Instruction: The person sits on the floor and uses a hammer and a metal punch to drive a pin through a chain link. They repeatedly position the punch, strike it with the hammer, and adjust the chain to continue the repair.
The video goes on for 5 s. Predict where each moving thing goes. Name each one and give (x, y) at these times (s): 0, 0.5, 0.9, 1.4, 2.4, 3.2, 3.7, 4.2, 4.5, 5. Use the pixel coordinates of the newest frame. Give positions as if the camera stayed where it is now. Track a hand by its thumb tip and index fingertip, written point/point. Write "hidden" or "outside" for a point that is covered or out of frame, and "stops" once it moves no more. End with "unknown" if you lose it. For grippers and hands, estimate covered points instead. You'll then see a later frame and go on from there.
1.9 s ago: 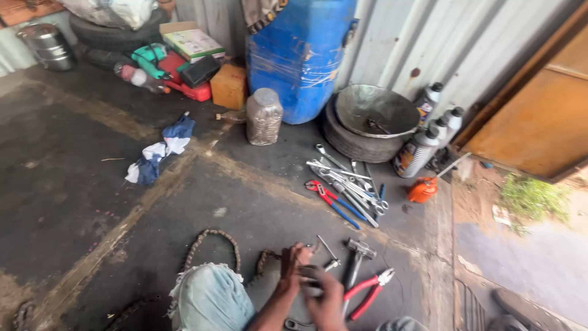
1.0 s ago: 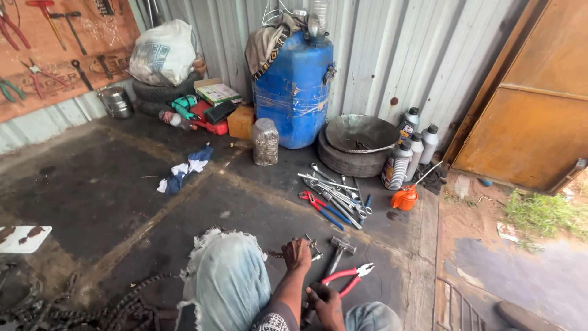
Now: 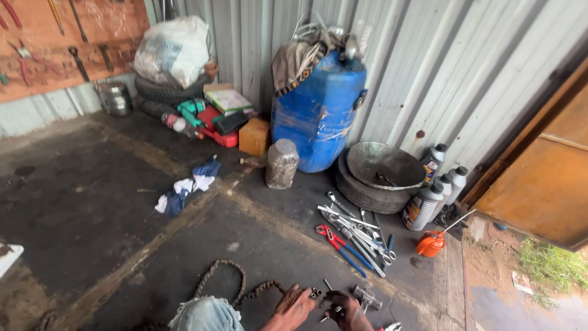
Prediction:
short rusty roller chain: (250, 294) (244, 299) (244, 299) (244, 302) (244, 302) (241, 302) (302, 295) (300, 303) (262, 298) (252, 302)
T-handled metal chain punch: (326, 316) (326, 316) (326, 316) (346, 287) outside stops
left hand: (307, 304)/(308, 300) (312, 293)/(311, 288) (302, 291)/(304, 286) (298, 294)/(302, 285) (301, 291)/(302, 283) (302, 294)/(302, 287) (337, 316)/(333, 306) (332, 322)/(330, 309) (307, 302)/(309, 293) (306, 296)/(306, 289)
right hand: (327, 313)/(326, 298) (326, 301)/(328, 290) (326, 295)/(328, 286) (327, 298)/(328, 291) (326, 304)/(327, 295) (326, 296)/(328, 290) outside/(328, 323) (322, 315)/(322, 301) (349, 318)/(346, 302) (337, 297)/(338, 290)

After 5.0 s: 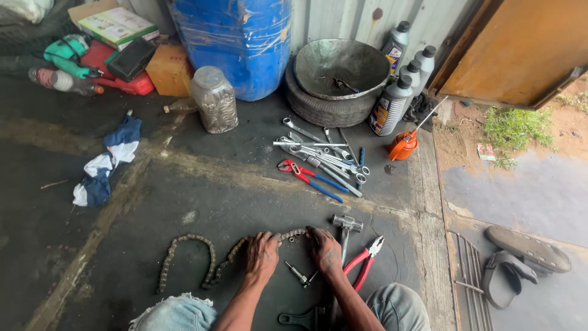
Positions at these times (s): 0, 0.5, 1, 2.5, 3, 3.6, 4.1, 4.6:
metal hammer: (345, 240) (345, 240) (345, 240) (339, 251) (313, 244) (305, 249) (304, 252) (307, 248)
right hand: (309, 237)/(308, 229) (307, 237)/(308, 230) (306, 239)/(307, 230) (342, 254)/(334, 254) (314, 277)/(332, 249) (311, 284)/(324, 253) (311, 283)/(318, 257) (310, 282)/(325, 253)

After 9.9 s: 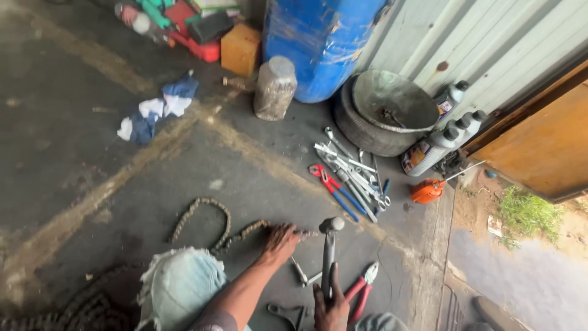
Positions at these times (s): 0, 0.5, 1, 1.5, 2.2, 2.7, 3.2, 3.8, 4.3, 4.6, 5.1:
metal hammer: (329, 251) (318, 252) (321, 252) (317, 252) (319, 248) (318, 249) (317, 248) (317, 248) (318, 249) (318, 249) (336, 249)
left hand: (296, 239)/(297, 234) (293, 238)/(294, 238) (292, 235)/(295, 237) (292, 237)/(294, 239) (292, 235)/(292, 234) (292, 233)/(291, 228) (294, 235)/(292, 227) (295, 235)/(294, 226) (294, 233)/(293, 221) (296, 234)/(294, 223) (298, 236)/(292, 230)

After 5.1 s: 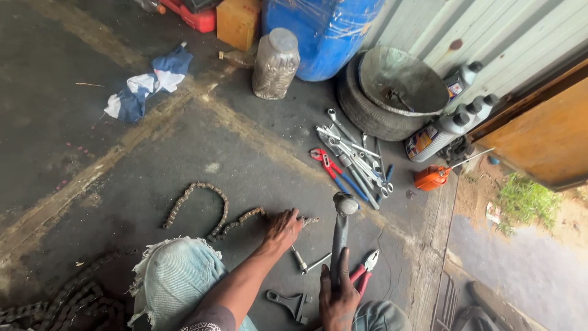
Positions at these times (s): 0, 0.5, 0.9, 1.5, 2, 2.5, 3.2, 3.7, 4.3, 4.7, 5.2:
metal hammer: (340, 235) (331, 237) (321, 235) (342, 239) (331, 236) (324, 234) (363, 240) (322, 237) stops
right hand: (323, 272)/(346, 250) (318, 270)/(339, 248) (313, 271)/(331, 245) (324, 266)/(346, 251) (316, 269)/(337, 246) (311, 264)/(329, 251) (341, 260)/(343, 261) (313, 264)/(333, 243) stops

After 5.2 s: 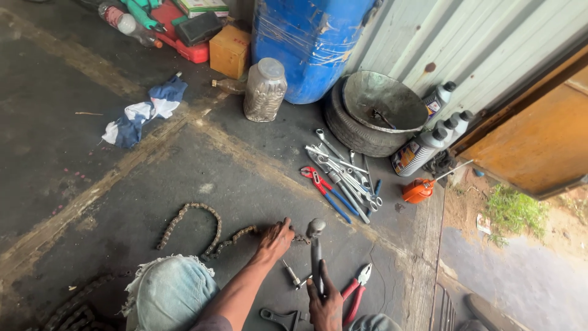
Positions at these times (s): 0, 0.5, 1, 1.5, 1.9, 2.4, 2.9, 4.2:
metal hammer: (316, 253) (318, 249) (332, 250) (331, 258) (312, 251) (317, 269) stops
left hand: (288, 235)/(286, 236) (292, 236)/(293, 233) (289, 231)/(294, 228) (281, 220)/(279, 221) (279, 220)/(277, 222) (288, 231)/(288, 222) (288, 227)/(290, 228) (293, 235)/(291, 227)
right hand: (309, 281)/(325, 262) (318, 277)/(326, 256) (320, 283)/(339, 268) (318, 289)/(336, 265) (313, 284)/(325, 258) (292, 258)/(293, 237) (294, 259)/(302, 240) (305, 243)/(310, 238)

